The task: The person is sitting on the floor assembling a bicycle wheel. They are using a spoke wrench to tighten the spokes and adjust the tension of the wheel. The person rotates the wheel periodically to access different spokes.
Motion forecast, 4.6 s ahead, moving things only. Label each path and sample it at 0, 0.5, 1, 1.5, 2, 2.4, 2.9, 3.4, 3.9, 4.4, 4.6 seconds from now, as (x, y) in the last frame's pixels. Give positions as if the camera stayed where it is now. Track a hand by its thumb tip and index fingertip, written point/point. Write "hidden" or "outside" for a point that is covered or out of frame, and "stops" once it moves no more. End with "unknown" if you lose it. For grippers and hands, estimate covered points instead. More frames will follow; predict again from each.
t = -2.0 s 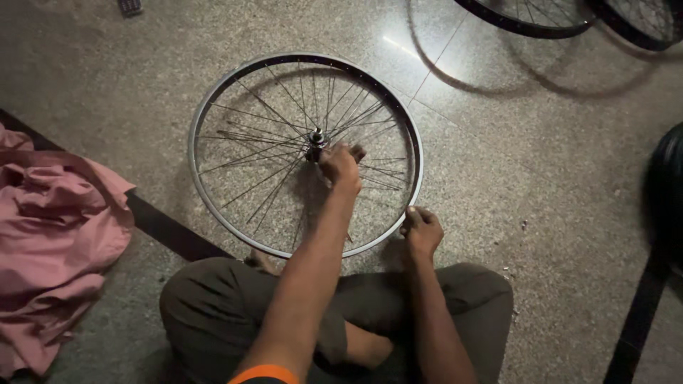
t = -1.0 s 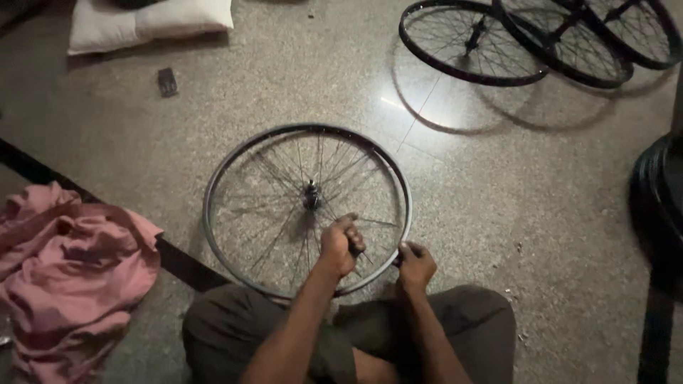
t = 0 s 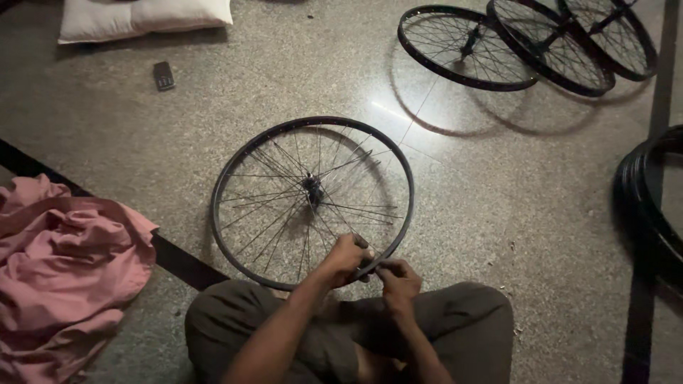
left hand: (373, 252)/(367, 246) (373, 251)/(367, 249) (374, 260)/(367, 263) (378, 257)/(371, 258) (382, 255)/(371, 264) (378, 258)/(371, 265) (372, 265)/(358, 269) (368, 250)/(366, 249) stops
right hand: (381, 268)/(382, 263) (378, 267)/(382, 262) (377, 272)/(379, 265) (383, 266)/(384, 263) (418, 251)/(414, 247) (416, 249)/(415, 247) (401, 254)/(398, 250) (379, 272)/(376, 267) stops

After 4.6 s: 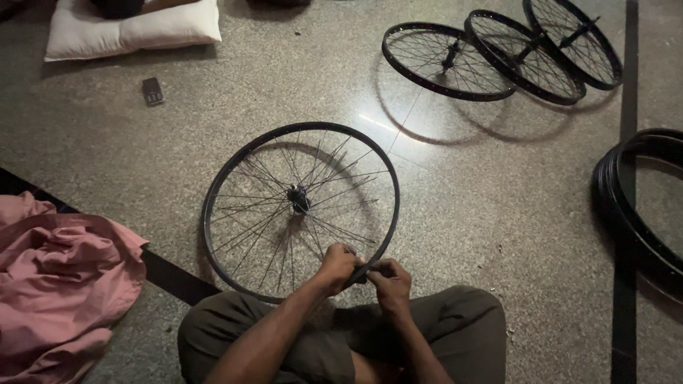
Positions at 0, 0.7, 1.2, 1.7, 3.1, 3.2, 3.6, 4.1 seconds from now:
left hand: (362, 260)/(359, 259) (364, 261)/(360, 262) (364, 263)/(359, 268) (365, 260)/(359, 265) (361, 270)/(353, 276) (358, 272)/(353, 280) (342, 281)/(335, 279) (332, 193)/(331, 195)
right hand: (369, 272)/(372, 269) (369, 271)/(372, 270) (368, 275)/(370, 269) (371, 270)/(371, 268) (412, 254)/(411, 251) (408, 255)/(408, 251) (392, 254)/(392, 251) (382, 253)/(385, 252)

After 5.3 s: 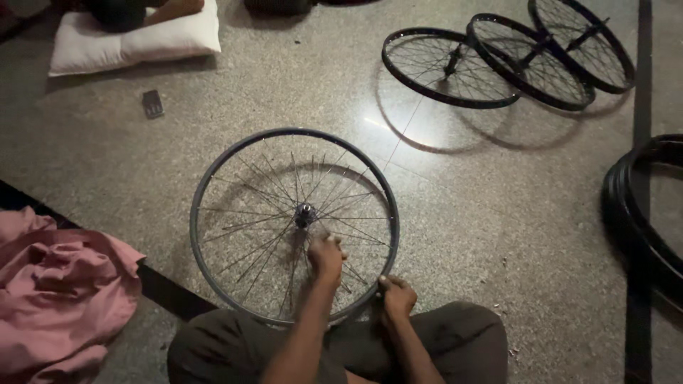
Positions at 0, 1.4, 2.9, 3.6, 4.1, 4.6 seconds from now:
left hand: (332, 236)/(333, 233) (355, 278)/(352, 273) (358, 276)/(351, 278) (357, 287)/(355, 291) (359, 276)/(353, 278) (361, 273)/(357, 277)
right hand: (382, 278)/(384, 278) (367, 288)/(368, 284) (361, 294)/(363, 290) (361, 296)/(364, 289) (364, 290)/(365, 284) (379, 280)/(378, 276)

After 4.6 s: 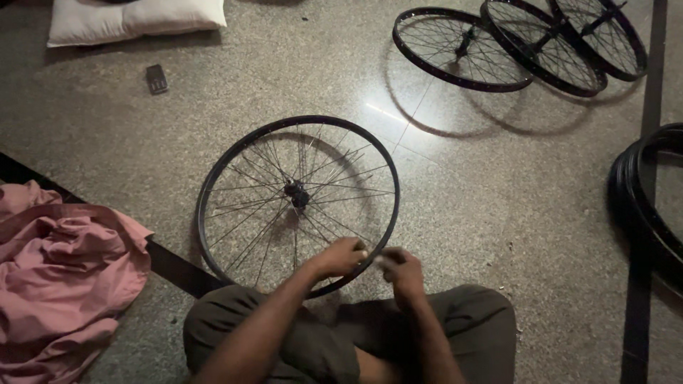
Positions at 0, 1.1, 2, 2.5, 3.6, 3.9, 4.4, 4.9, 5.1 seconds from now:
right hand: (385, 259)/(383, 256) (413, 246)/(411, 245) (377, 263)/(375, 262) (385, 272)/(381, 267) (378, 271)/(382, 267) (376, 271)/(380, 268) stops

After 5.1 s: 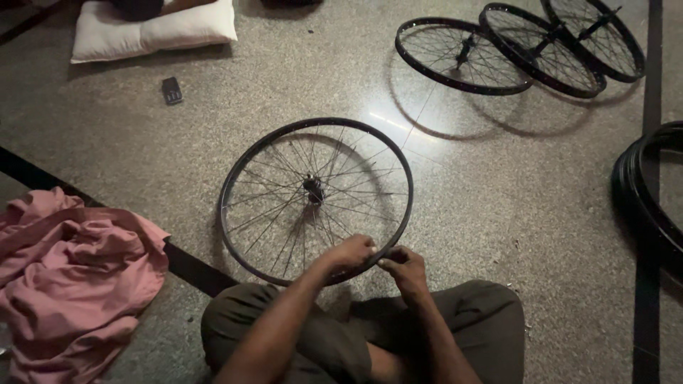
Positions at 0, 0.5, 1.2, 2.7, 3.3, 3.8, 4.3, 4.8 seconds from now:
partly laced black bicycle wheel: (316, 199) (317, 199) (318, 198) (312, 193) (337, 174) (414, 155) (395, 152) (370, 204)
left hand: (375, 251)/(371, 253) (377, 251)/(370, 257) (374, 252)/(368, 254) (368, 259)/(365, 251) (383, 282)/(380, 275) (377, 206)/(363, 180) (373, 195)/(387, 179) (358, 192)/(367, 187)
right hand: (381, 262)/(383, 257) (381, 262)/(382, 259) (383, 260)/(383, 257) (328, 216)/(329, 200) (350, 177)/(355, 179) (422, 165)/(431, 162) (428, 170)/(433, 161) (393, 159)/(396, 162)

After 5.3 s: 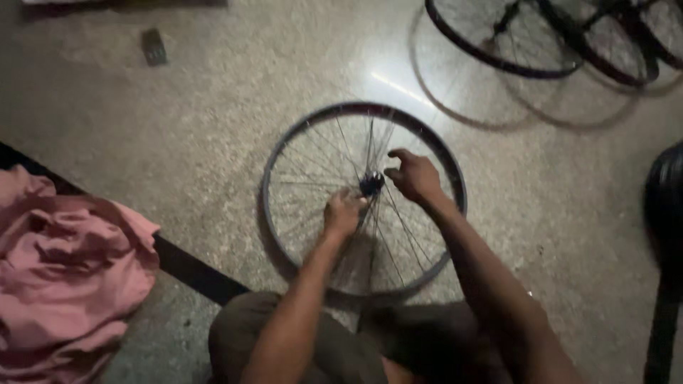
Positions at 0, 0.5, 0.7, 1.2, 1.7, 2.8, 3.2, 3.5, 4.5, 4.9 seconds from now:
partly laced black bicycle wheel: (365, 199) (369, 191) (365, 193) (363, 190) (366, 193) (374, 194) (376, 200) (378, 203) (373, 189) (374, 189)
left hand: (360, 197)/(351, 189) (351, 205)/(349, 201) (345, 204)/(346, 200) (355, 203)/(347, 197) (372, 215)/(365, 207) (374, 210)/(369, 209) (375, 214)/(371, 212) (367, 213)/(358, 206) (373, 204)/(368, 206) (374, 201)/(369, 204)
right hand: (389, 174)/(392, 157) (399, 241)/(413, 224) (405, 233)/(421, 219) (420, 214)/(429, 202) (376, 217)/(373, 212) (390, 201)/(378, 211) (380, 205)/(376, 214) (389, 235)/(391, 247) (387, 217)/(391, 215) (376, 216)/(376, 229)

